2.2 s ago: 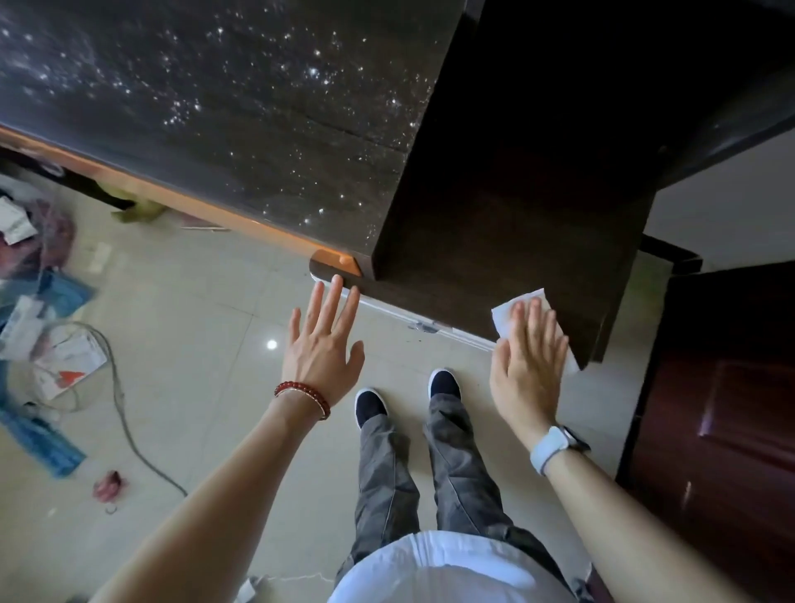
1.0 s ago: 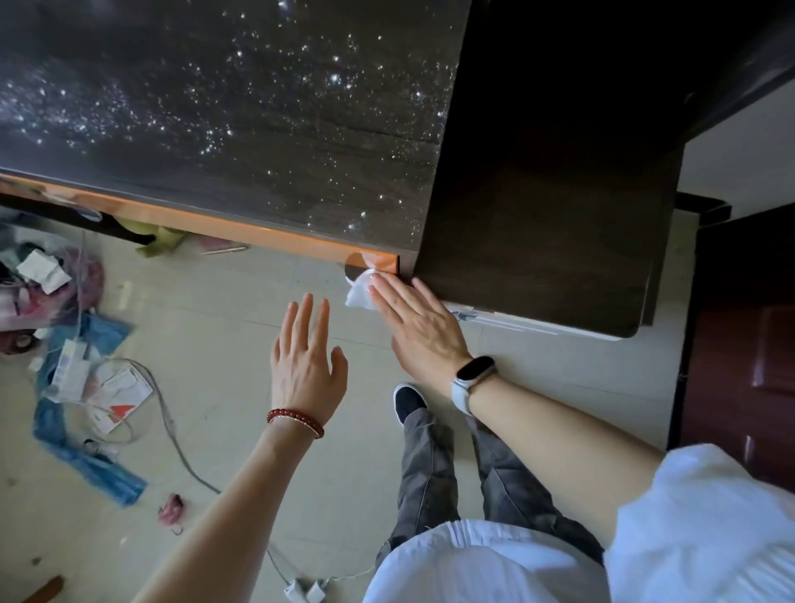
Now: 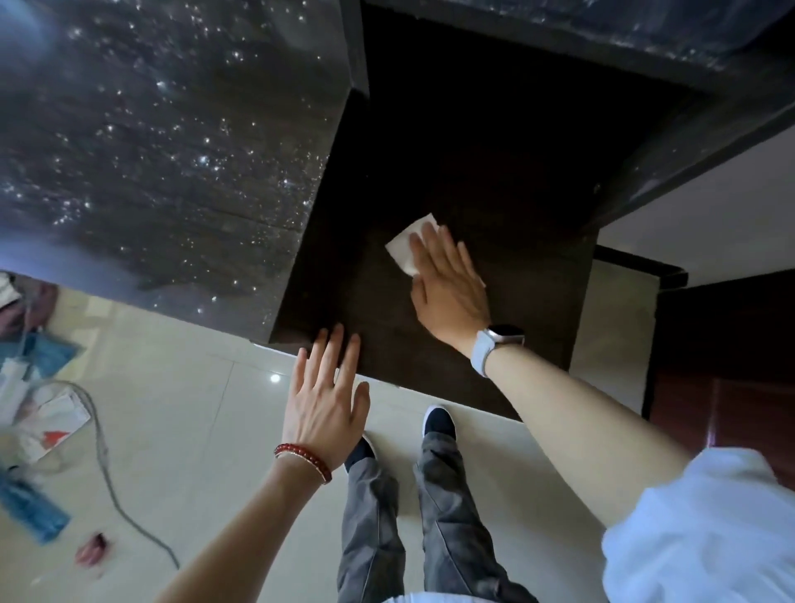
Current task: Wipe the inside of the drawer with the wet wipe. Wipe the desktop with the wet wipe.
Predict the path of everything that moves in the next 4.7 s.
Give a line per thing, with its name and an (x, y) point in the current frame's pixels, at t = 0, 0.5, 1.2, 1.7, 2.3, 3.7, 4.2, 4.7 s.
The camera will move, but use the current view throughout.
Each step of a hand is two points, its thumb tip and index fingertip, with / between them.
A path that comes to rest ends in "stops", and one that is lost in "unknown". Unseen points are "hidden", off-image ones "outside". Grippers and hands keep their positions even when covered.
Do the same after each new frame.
white wet wipe: (419, 249) (416, 195) (380, 348) (405, 354) (454, 331) outside outside (225, 33)
left hand: (359, 381)/(348, 339) (356, 381)/(344, 342) (331, 403)/(327, 361) (439, 367)/(427, 322) (489, 355)/(483, 311) outside outside (46, 63)/(47, 19)
right hand: (418, 276)/(416, 233) (406, 215)/(382, 165) (390, 351)/(359, 325) (518, 367)/(511, 326) (544, 373)/(530, 328) outside outside (234, 79)/(241, 23)

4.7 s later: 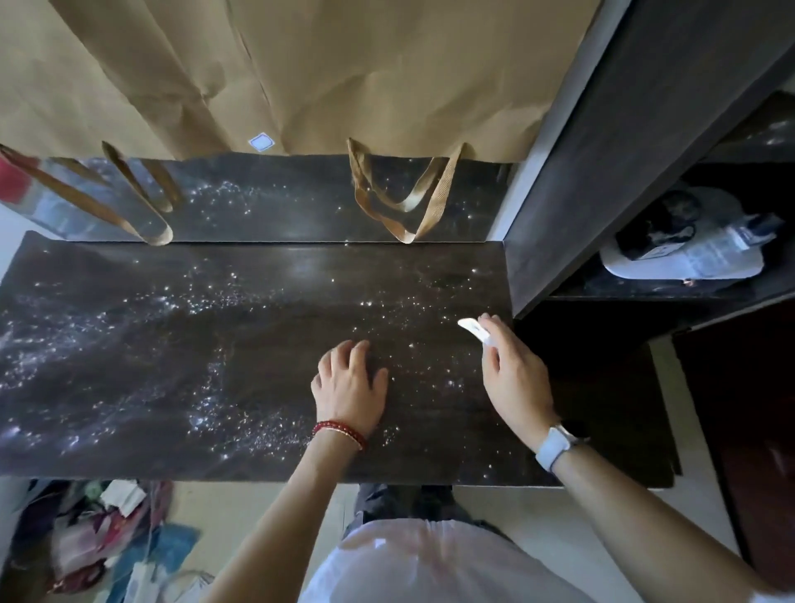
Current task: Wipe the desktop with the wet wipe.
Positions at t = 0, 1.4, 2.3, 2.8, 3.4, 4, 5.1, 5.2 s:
white wet wipe: (476, 329) (482, 261) (497, 381) (493, 446) (507, 453) (377, 452) (445, 353) (347, 358)
left hand: (380, 363)/(361, 337) (365, 362)/(350, 324) (367, 361)/(353, 321) (364, 360)/(352, 317) (347, 364)/(352, 322) (346, 364)/(351, 322) (294, 373)/(303, 341) (286, 372)/(293, 339)
right hand: (487, 350)/(484, 324) (449, 266)/(480, 245) (474, 397)/(485, 365) (478, 471)/(502, 440) (483, 475)/(510, 445) (358, 474)/(370, 431) (416, 355)/(447, 341) (321, 371)/(340, 345)

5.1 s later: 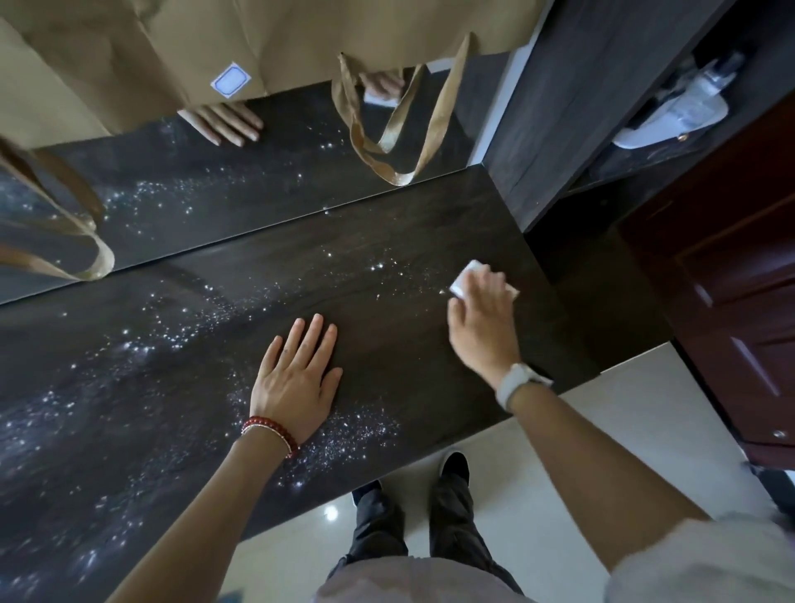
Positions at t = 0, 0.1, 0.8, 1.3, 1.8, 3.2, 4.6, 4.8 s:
white wet wipe: (482, 286) (387, 327) (477, 248) (450, 225) (415, 213) (373, 325) (229, 516) (352, 424)
left hand: (338, 364)/(326, 330) (329, 366)/(313, 332) (322, 364)/(291, 327) (325, 363)/(289, 325) (323, 361)/(289, 326) (225, 534)/(183, 506) (184, 576)/(144, 533) (172, 590)/(139, 541)
right hand: (459, 296)/(473, 276) (368, 350)/(371, 317) (455, 254)/(466, 241) (428, 234)/(437, 217) (395, 227)/(404, 207) (366, 356)/(359, 328) (213, 562)/(217, 513) (337, 454)/(356, 414)

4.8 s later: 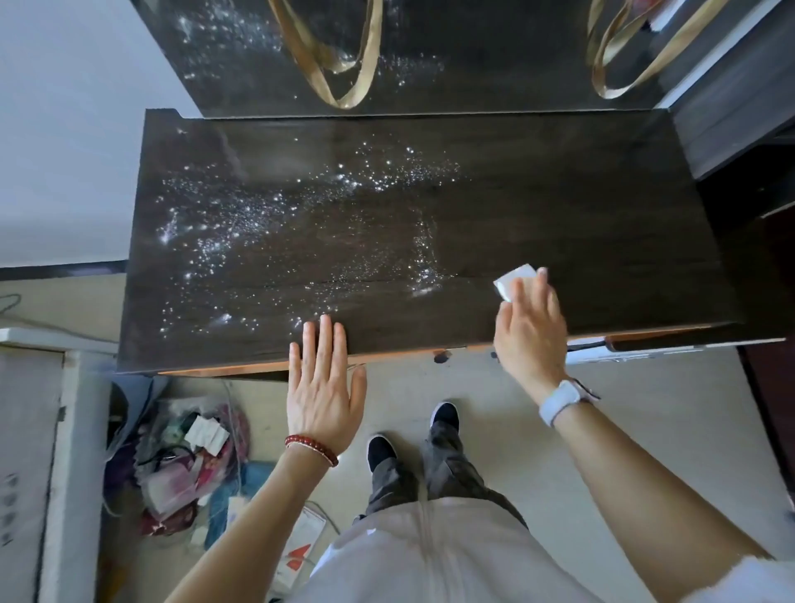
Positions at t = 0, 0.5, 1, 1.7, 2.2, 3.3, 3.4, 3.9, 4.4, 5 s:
white wet wipe: (519, 286) (488, 263) (236, 308) (370, 309) (167, 339) (175, 361) (226, 353) (463, 261) (429, 225) (480, 183)
left hand: (357, 362)/(332, 323) (191, 326)/(153, 302) (140, 302)/(120, 269) (142, 302)/(117, 264) (119, 311)/(114, 275) (85, 311)/(76, 286) (132, 307)/(118, 277) (179, 295)/(140, 275) (179, 291)/(140, 273) (176, 284)/(137, 272)
right hand: (510, 300)/(515, 285) (471, 280)/(488, 261) (220, 343)/(226, 305) (347, 325)/(370, 301) (165, 377)/(154, 343) (178, 394)/(164, 362) (229, 382)/(214, 348) (438, 272)/(466, 252) (410, 241)/(426, 223) (452, 192)/(477, 174)

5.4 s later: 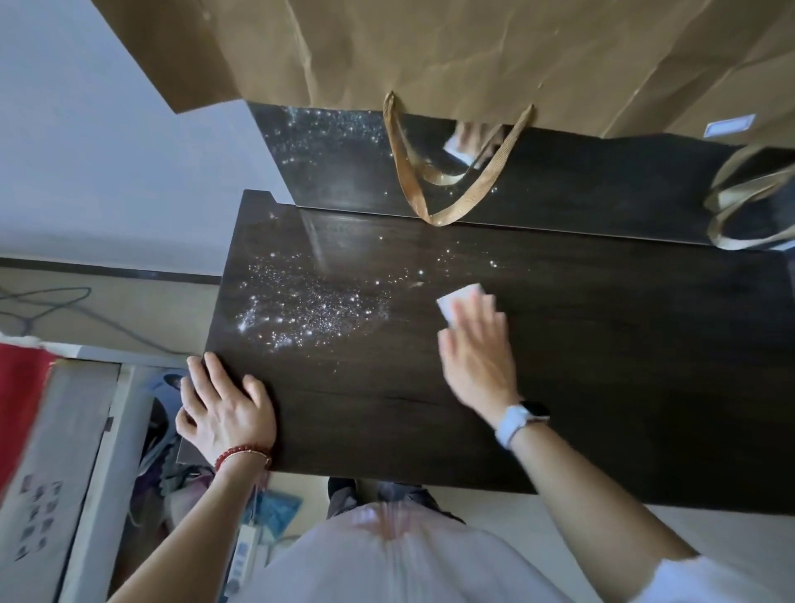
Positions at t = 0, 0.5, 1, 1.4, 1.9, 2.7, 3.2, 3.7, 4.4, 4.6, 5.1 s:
white wet wipe: (462, 306) (429, 295) (400, 252) (510, 312) (573, 387) (349, 390) (326, 406) (353, 377) (455, 359) (398, 379) (356, 292)
right hand: (448, 333)/(452, 305) (416, 322)/(416, 295) (394, 273)/(393, 243) (487, 327)/(505, 305) (540, 395)/(566, 372) (327, 424)/(342, 385) (330, 408)/(339, 399) (363, 379)/(360, 384) (421, 362)/(453, 335) (363, 406)/(387, 363) (333, 316)/(339, 283)

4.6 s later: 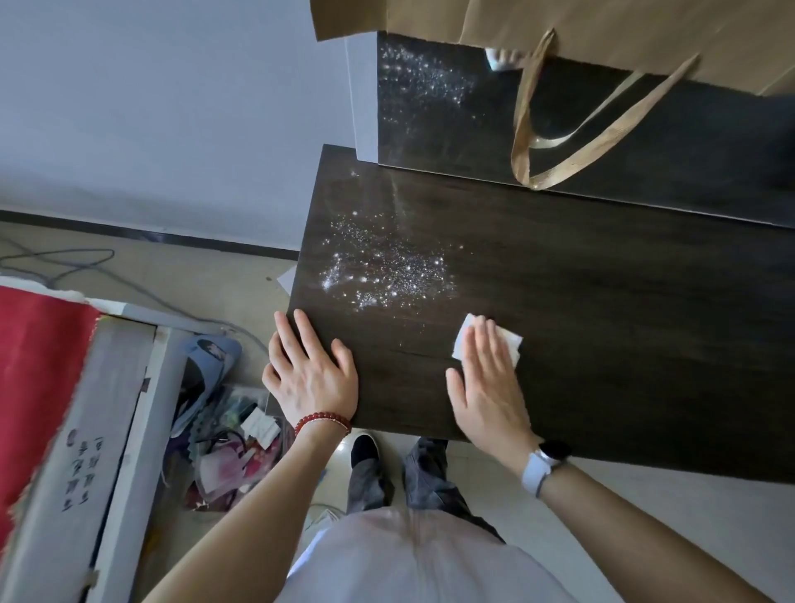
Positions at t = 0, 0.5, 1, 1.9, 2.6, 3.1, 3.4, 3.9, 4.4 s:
white wet wipe: (486, 343) (442, 255) (401, 289) (387, 197) (356, 178) (341, 180) (354, 356) (324, 394) (317, 400)
left hand: (334, 342)/(297, 315) (333, 339)/(296, 315) (330, 336)/(295, 314) (326, 341)/(300, 319) (300, 337)/(269, 300) (298, 337)/(268, 301) (289, 334)/(275, 307) (248, 356)/(268, 344) (247, 388)/(250, 370)
right hand: (451, 368)/(472, 327) (420, 277)/(421, 245) (394, 317)/(376, 281) (381, 220)/(370, 187) (336, 200)/(338, 167) (326, 199)/(322, 169) (358, 393)/(325, 363) (329, 429)/(299, 404) (317, 433)/(293, 409)

